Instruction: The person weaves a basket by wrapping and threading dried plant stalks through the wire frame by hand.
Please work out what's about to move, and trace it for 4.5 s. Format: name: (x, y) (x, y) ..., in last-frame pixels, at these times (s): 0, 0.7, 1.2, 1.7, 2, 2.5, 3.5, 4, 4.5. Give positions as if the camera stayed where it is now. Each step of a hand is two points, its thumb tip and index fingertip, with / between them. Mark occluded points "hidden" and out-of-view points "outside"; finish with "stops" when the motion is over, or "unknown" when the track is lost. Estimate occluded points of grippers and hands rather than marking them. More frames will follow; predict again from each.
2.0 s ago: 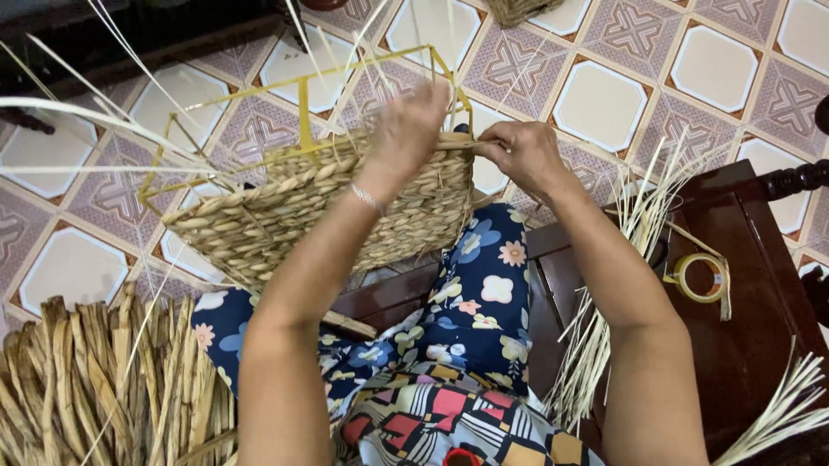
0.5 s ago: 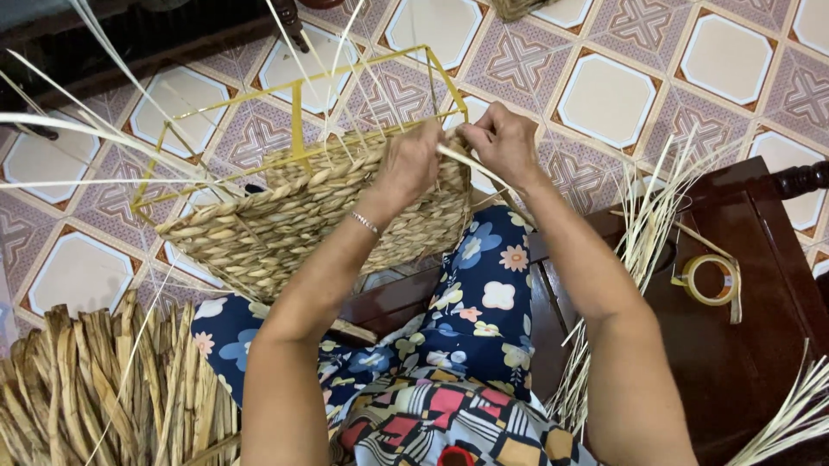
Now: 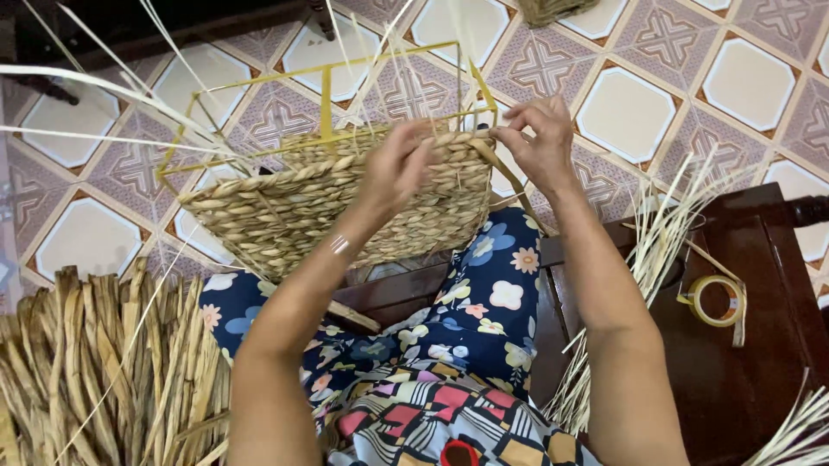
woven basket on yellow wire frame: (337, 188) (338, 181) (556, 188) (357, 187) (357, 187) (357, 187) (367, 169) (366, 170) (373, 165)
long dried tan stalk: hidden hidden hidden (423, 178) (454, 151) (523, 147) (665, 139) (666, 130) (677, 120)
left hand: (428, 146)/(433, 129) (175, 319)/(150, 317) (249, 129)/(252, 130) (403, 189)/(412, 185) (333, 204)/(327, 174) (318, 230)/(297, 207) (458, 149)/(456, 151) (463, 126)/(459, 117) (472, 143)/(483, 124)
right hand: (492, 124)/(513, 136) (512, 110)/(520, 118) (736, 258)/(739, 264) (499, 207)/(503, 173) (572, 120)/(550, 110) unknown

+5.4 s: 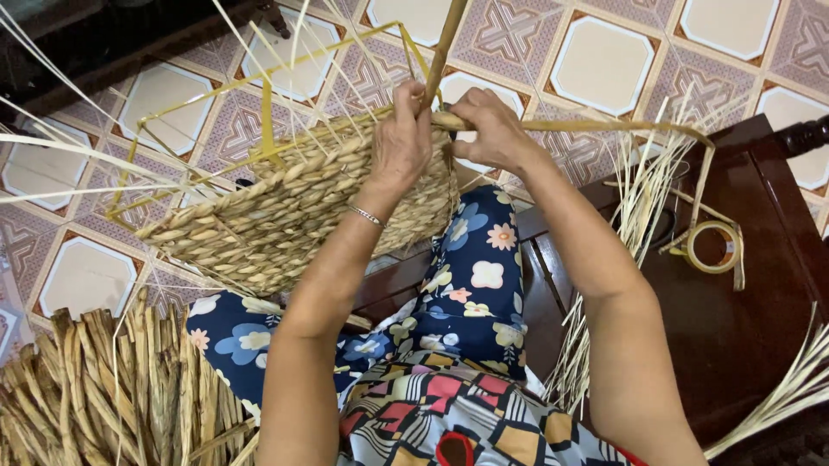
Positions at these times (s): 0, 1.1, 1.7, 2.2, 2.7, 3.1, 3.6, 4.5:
woven basket on yellow wire frame: (295, 188) (299, 182) (296, 182) (293, 184) (295, 184) (315, 188) (330, 195) (320, 188)
long dried tan stalk: (622, 126) (630, 142) (630, 146) (623, 168) (632, 169) (601, 163) (605, 153) (586, 167)
loose bunch of thin pale strips: (635, 233) (635, 233) (635, 233) (635, 233) (635, 233) (635, 233) (635, 233) (605, 247)
left hand: (424, 107)/(417, 86) (413, 135)/(419, 99) (423, 128)/(421, 123) (421, 137)/(427, 109) (421, 137)/(431, 108) (418, 130)/(421, 110) (419, 114)/(405, 127) (427, 109)/(416, 122)
right hand: (451, 148)/(451, 118) (446, 104)/(435, 95) (431, 107)/(421, 100) (454, 85)/(452, 70) (478, 90)/(475, 74) (459, 82)/(458, 77) (477, 71)/(476, 72) (582, 248)/(587, 246)

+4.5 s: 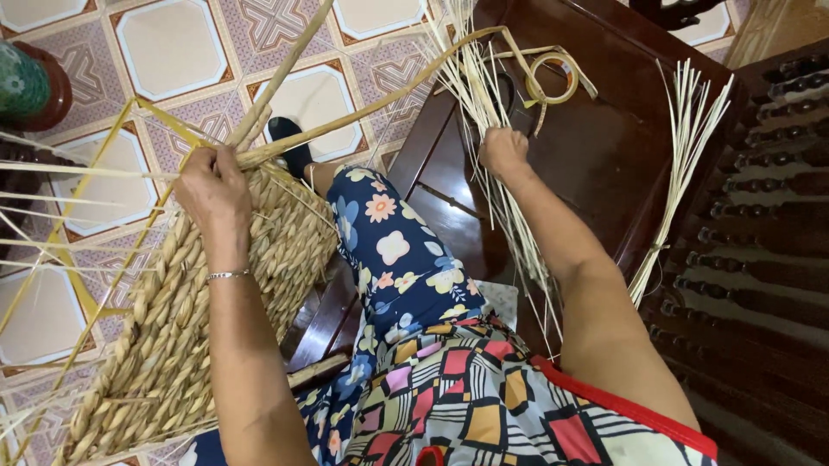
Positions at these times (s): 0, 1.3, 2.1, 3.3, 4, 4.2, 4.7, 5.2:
long dried tan stalk: (402, 92) (386, 73) (384, 86) (386, 71) (383, 61) (386, 64) (389, 55) (377, 53)
loose bunch of thin pale strips: (495, 136) (501, 163) (501, 163) (501, 163) (506, 134) (506, 139) (526, 130) (517, 123)
thin pale strip: hidden hidden (303, 113) (557, 186) hidden hidden hidden hidden
left hand: (222, 143)/(226, 160) (249, 142)/(217, 123) (305, 134)/(316, 126) (241, 145)/(228, 135) stops

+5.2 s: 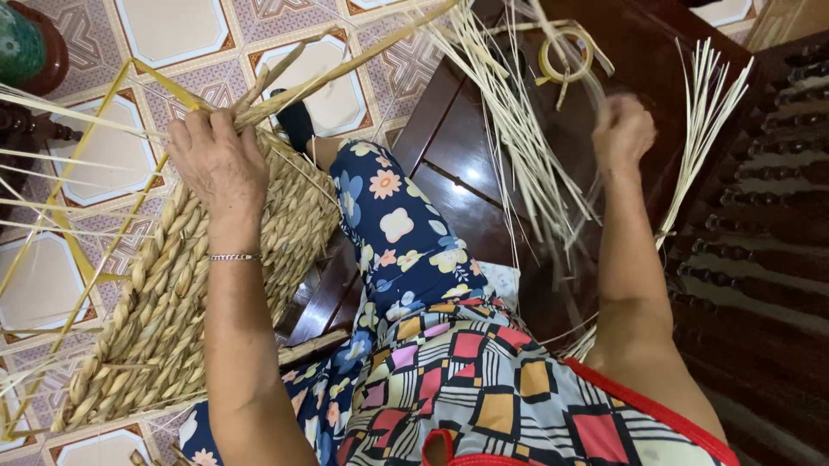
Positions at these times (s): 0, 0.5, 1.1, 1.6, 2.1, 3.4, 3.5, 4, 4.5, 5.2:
woven basket on yellow wire frame: (168, 272) (168, 266) (170, 267) (166, 266) (163, 267) (155, 288) stops
long dried tan stalk: (382, 45) (395, 42) (385, 45) (386, 43) (392, 47) (370, 74) stops
loose bunch of thin pale strips: (521, 123) (523, 120) (536, 122) (536, 112) (476, 123) stops
thin pale strip: hidden hidden hidden hidden (630, 86) (283, 105) (268, 109) (283, 137) (287, 134) (286, 156)
left hand: (248, 136)/(233, 122) (250, 134)/(233, 119) (247, 131)/(231, 119) (247, 131)/(231, 117) (244, 137)/(229, 123) (227, 56)/(241, 68) (205, 55)/(222, 66) (120, 58)/(143, 74) (226, 88)/(213, 60) (253, 119)/(264, 126)
right hand: (602, 109)/(609, 101) (502, 159)/(505, 159) (567, 128)/(570, 125) (520, 138)/(521, 143) (644, 65)/(620, 61) (234, 71)/(248, 82) (221, 75)/(231, 81) (314, 146)/(312, 142) (292, 131)/(293, 126) (305, 164)/(293, 157)

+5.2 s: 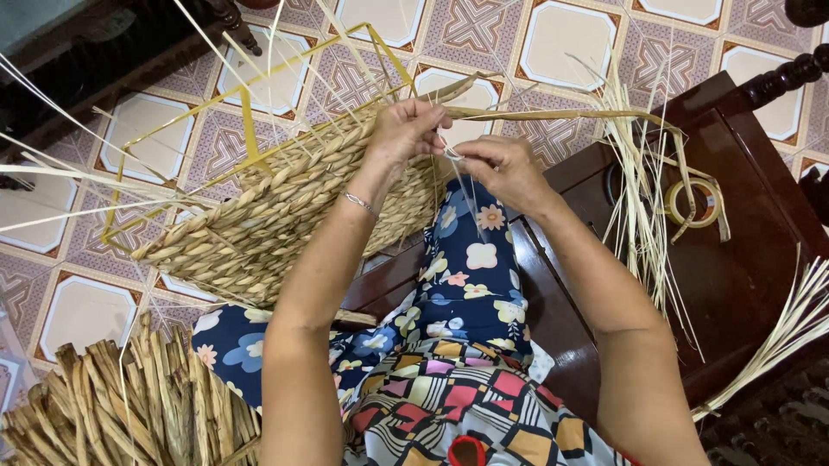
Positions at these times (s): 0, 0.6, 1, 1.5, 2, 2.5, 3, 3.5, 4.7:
woven basket on yellow wire frame: (285, 188) (285, 188) (285, 188) (285, 188) (285, 188) (285, 188) (305, 200) stops
long dried tan stalk: (570, 114) (570, 114) (570, 114) (570, 114) (570, 114) (570, 114) (591, 119) (504, 24) (522, 98)
loose bunch of thin pale strips: (637, 201) (637, 201) (644, 219) stops
thin pale strip: (447, 149) (416, 154) (430, 156) (425, 152) (454, 176) hidden hidden hidden hidden
thin pale strip: hidden hidden hidden hidden (729, 240) (650, 181) (564, 174) (528, 156) (582, 200)
left hand: (438, 108)/(440, 118) (393, 88)/(396, 86) (396, 86)/(398, 86) (399, 86)/(400, 87) (435, 111)/(438, 111) (551, 268)/(552, 250) (466, 125)/(470, 110) (449, 93)/(445, 81) (444, 82)/(443, 76)
right hand: (462, 162)/(456, 153) (752, 146)/(750, 151) (635, 227)/(628, 227) (628, 231)/(626, 231) (745, 236)/(742, 235) (674, 150)/(684, 126) (582, 136)/(585, 123) (548, 125)/(556, 110) (433, 127)/(433, 120)

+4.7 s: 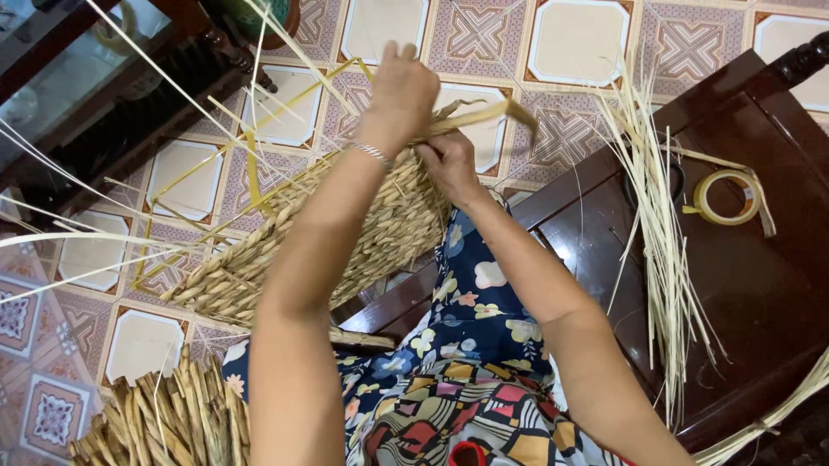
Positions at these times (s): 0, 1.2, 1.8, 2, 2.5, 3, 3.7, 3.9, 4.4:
woven basket on yellow wire frame: (298, 227) (286, 225) (280, 228) (278, 228) (279, 227) (272, 228) (273, 227) (270, 230) (286, 223)
long dried tan stalk: (499, 110) (278, 223) (393, 288) (375, 286) (390, 285) (395, 287) (421, 271) (417, 261) (417, 261)
thin pale strip: (579, 207) (561, 164) (558, 165) (558, 164) (550, 162) (548, 160) (549, 167) (548, 176) (568, 187)
left hand: (427, 96)/(425, 89) (371, 148)/(381, 137) (400, 177)/(402, 161) (384, 157)/(383, 139) (383, 142)/(370, 129) (381, 142)/(368, 150) (406, 190)/(410, 173) (391, 172)/(389, 156) (349, 206)/(336, 199)
right hand: (418, 144)/(417, 137) (410, 110)/(405, 109) (403, 112)/(401, 111) (395, 113)/(394, 126) (391, 126)/(386, 133) (393, 127)/(400, 116) (394, 140)/(396, 138) (413, 174)/(410, 170) (436, 176)/(425, 144)

